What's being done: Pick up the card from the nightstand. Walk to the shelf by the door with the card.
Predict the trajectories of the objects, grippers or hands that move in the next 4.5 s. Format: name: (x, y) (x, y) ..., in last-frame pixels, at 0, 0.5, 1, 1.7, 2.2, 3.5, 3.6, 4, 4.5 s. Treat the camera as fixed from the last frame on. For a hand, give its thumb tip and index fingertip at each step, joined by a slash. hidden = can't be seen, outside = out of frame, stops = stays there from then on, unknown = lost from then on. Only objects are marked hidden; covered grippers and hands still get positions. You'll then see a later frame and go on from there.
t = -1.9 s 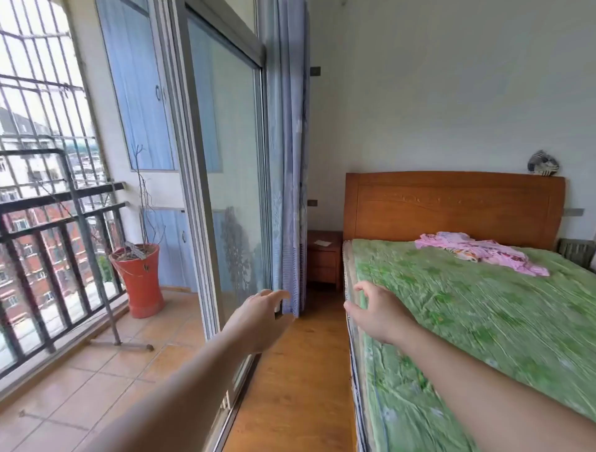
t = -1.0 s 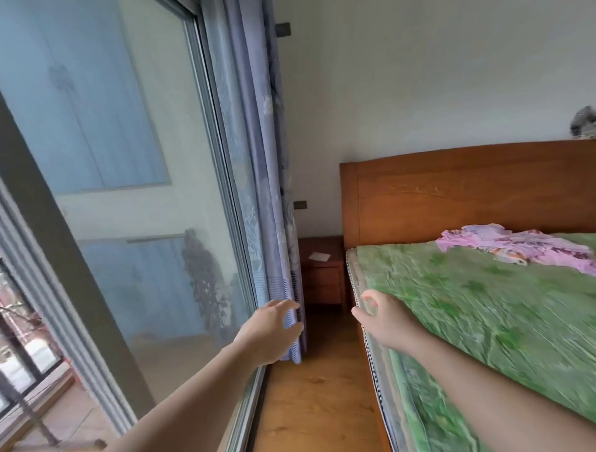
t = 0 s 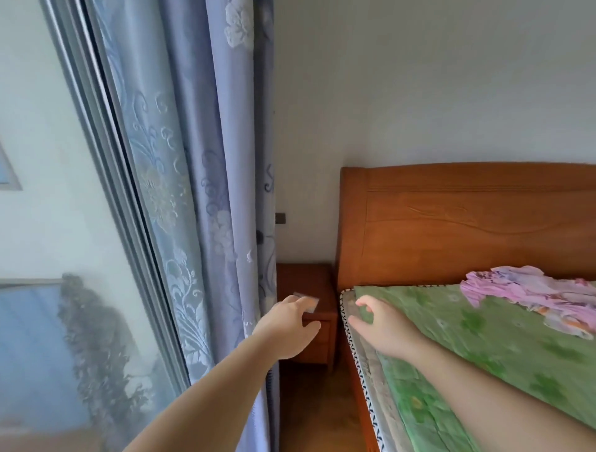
orange and white printed card: (306, 302) (306, 302) (306, 302) (304, 299) (305, 304) (584, 283) outside outside hidden
left hand: (317, 317)/(316, 298) (322, 260)/(320, 252) (311, 267)/(309, 262) (296, 294)/(295, 290) (298, 290)/(296, 285) (527, 263)/(547, 257) (559, 282)/(584, 277) outside unknown
right hand: (349, 312)/(354, 298) (341, 250)/(344, 247) (322, 261)/(325, 259) (302, 306)/(305, 297) (314, 307)/(309, 307) outside outside outside unknown

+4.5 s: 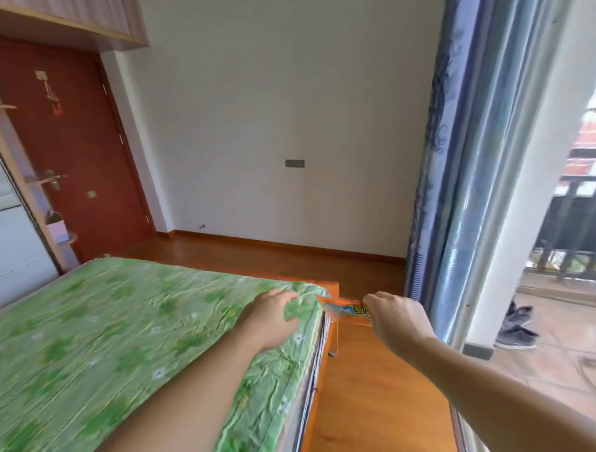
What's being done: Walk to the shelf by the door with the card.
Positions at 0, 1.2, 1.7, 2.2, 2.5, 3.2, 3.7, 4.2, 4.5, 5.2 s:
orange and white printed card: (346, 309) (364, 208) (352, 191) (332, 176) (308, 167) (247, 167) (208, 168) (154, 176) (129, 177) (86, 185)
left hand: (298, 315)/(299, 291) (340, 203)/(340, 196) (339, 188)/(338, 184) (321, 175)/(318, 172) (300, 170)/(297, 167) (243, 173)/(237, 171) (205, 174)/(199, 173) (144, 180)/(137, 179) (122, 183)/(114, 181) (81, 189)/(73, 189)
right hand: (373, 313)/(370, 311) (379, 199)/(375, 200) (364, 186)/(361, 186) (342, 172)/(339, 171) (314, 165)/(313, 163) (250, 168)/(249, 166) (211, 169)/(209, 167) (158, 175)/(155, 174) (133, 176)/(131, 176) (91, 184)/(87, 184)

